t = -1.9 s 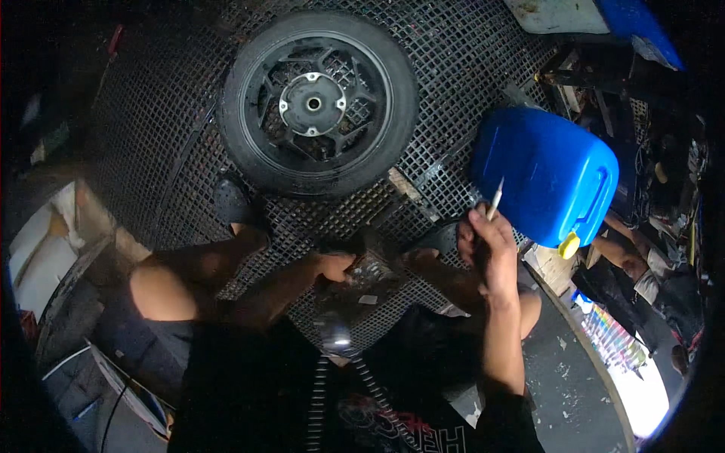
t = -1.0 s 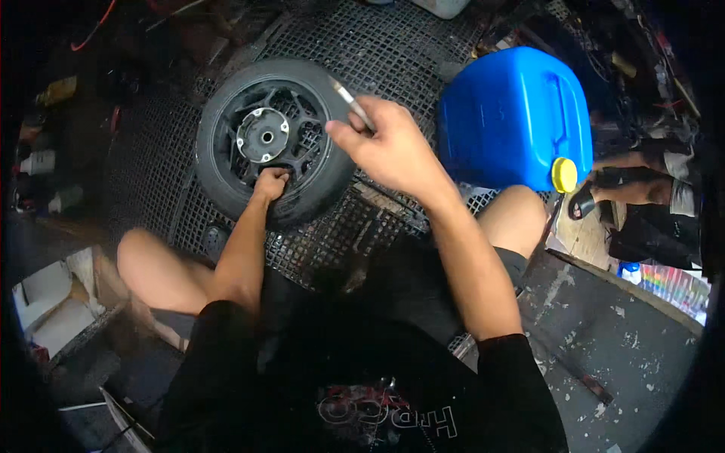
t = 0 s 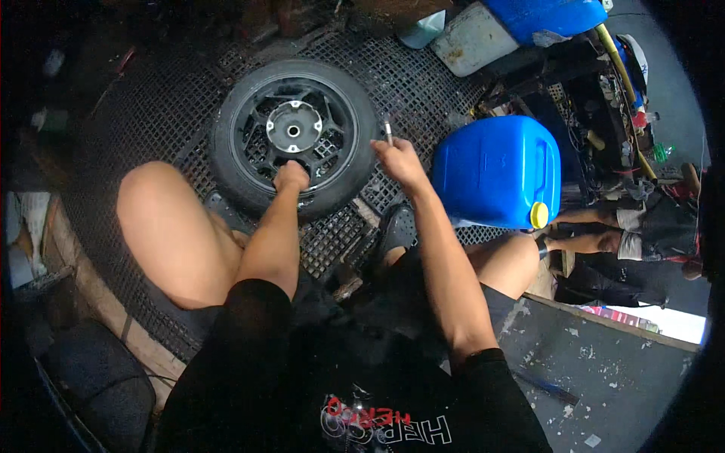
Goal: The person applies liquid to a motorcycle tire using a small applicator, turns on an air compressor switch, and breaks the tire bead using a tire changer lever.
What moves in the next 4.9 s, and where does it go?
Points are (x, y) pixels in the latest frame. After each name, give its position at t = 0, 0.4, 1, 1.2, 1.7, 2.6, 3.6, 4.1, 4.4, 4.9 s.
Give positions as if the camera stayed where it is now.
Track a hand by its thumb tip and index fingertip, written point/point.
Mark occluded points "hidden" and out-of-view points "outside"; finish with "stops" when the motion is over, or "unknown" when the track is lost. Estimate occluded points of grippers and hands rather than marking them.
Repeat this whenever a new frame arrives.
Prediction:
thin metal pen-like tool: (389, 134) (365, 155) (351, 153) (364, 168) (349, 170) (337, 180) (329, 179) stops
left hand: (302, 169)/(297, 168) (309, 173)/(295, 172) (307, 169)/(301, 168) (310, 172)/(301, 170) (306, 171)/(302, 172) (299, 221)/(306, 168) stops
right hand: (372, 138)/(377, 148) (349, 159)/(348, 167) (342, 158)/(344, 165) (348, 170)/(350, 175) (344, 174)/(348, 176) (344, 185)/(341, 178) (324, 178)/(327, 174) (319, 175)/(323, 174) stops

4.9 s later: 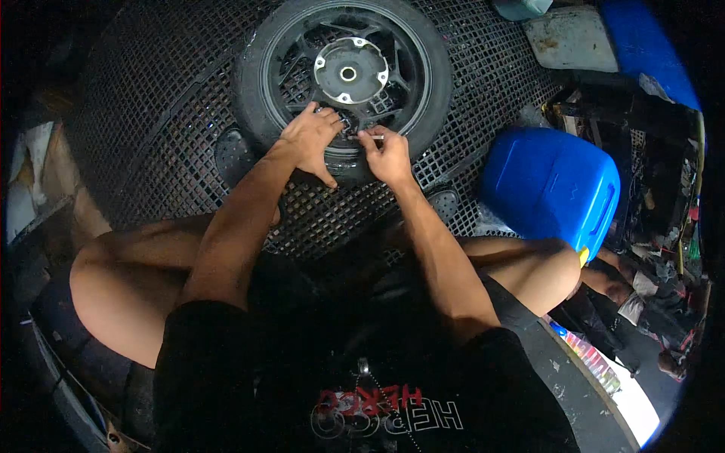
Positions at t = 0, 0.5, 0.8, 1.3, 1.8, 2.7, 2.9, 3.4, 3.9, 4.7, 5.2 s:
right hand: (359, 129)/(364, 131) (359, 127)/(362, 130) (358, 128)/(363, 128) (356, 127)/(362, 128) (357, 126)/(361, 128) (355, 126)/(360, 129) (367, 124)/(370, 126) (366, 132)/(370, 128) (373, 139)/(369, 131) stops

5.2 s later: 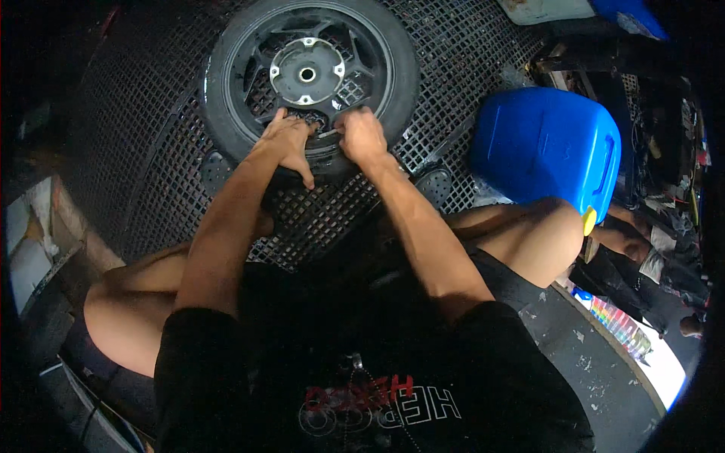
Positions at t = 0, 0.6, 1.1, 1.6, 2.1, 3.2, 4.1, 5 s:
thin metal pen-like tool: (331, 133) (330, 133) (327, 132) (328, 131) (322, 133) (323, 132) (328, 129) (342, 118)
left hand: (304, 183)/(310, 125) (303, 183)/(306, 132) (301, 181)/(300, 136) stops

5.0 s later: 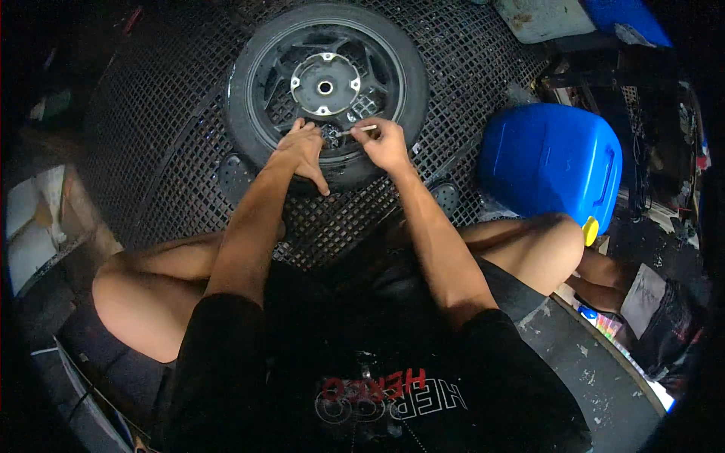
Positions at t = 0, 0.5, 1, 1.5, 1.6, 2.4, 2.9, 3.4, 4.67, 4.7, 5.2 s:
thin metal pen-like tool: (358, 130) (356, 136) (351, 138) (349, 140) (351, 137) (352, 138) (359, 132) (351, 138) (342, 140) stops
right hand: (353, 131)/(357, 126) (351, 132)/(355, 128) (346, 135)/(350, 132) (343, 138)/(346, 136) (343, 137)/(346, 135) (344, 135)/(346, 132) (358, 129)/(359, 124) (353, 135)/(354, 131) stops

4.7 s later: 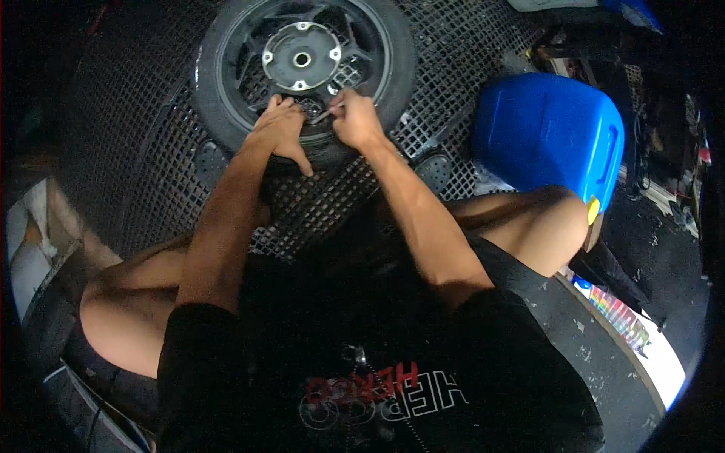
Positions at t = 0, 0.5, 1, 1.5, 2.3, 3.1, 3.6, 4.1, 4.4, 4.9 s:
thin metal pen-like tool: (328, 111) (326, 113) (330, 110) (336, 107) (332, 113) (330, 115) (344, 107) (358, 99) stops
left hand: (305, 168)/(299, 118) (304, 168)/(300, 119) (305, 168)/(299, 118) (305, 168)/(296, 119) (305, 167)/(298, 116) (307, 166)/(304, 107) (320, 141)/(309, 111) (316, 114)/(299, 111) (308, 115)/(297, 112) (308, 158)/(307, 105)
right hand: (339, 110)/(336, 100) (334, 110)/(334, 100) (338, 106)/(339, 97) (340, 98)/(346, 95) (325, 108)/(328, 108) (324, 108)/(325, 106) (341, 99)/(344, 100) (360, 91)/(358, 93) stops

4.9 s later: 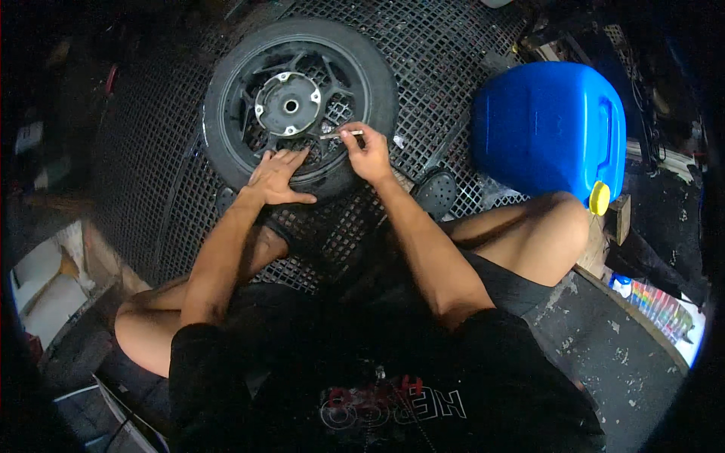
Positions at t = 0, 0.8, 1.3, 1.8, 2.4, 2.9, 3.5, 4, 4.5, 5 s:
thin metal pen-like tool: (342, 134) (329, 148) (327, 148) (326, 150) (327, 149) (327, 149) (322, 152) (347, 125) (361, 93) (658, 171)
left hand: (311, 196)/(305, 148) (316, 203)/(310, 153) (316, 203)/(307, 153) (316, 204)/(307, 157) (316, 204)/(308, 157) (316, 204)/(307, 157) (315, 205)/(308, 155) (321, 188)/(314, 155) (297, 162)/(303, 155) (529, 131)/(526, 102)
right hand: (341, 128)/(342, 126) (331, 141)/(332, 137) (328, 141)/(330, 138) (330, 139)/(334, 135) (335, 144)/(334, 134) (331, 145)/(331, 136) (332, 144)/(331, 137) (351, 115)/(351, 116) (373, 99)/(373, 92) (658, 174)/(662, 175)

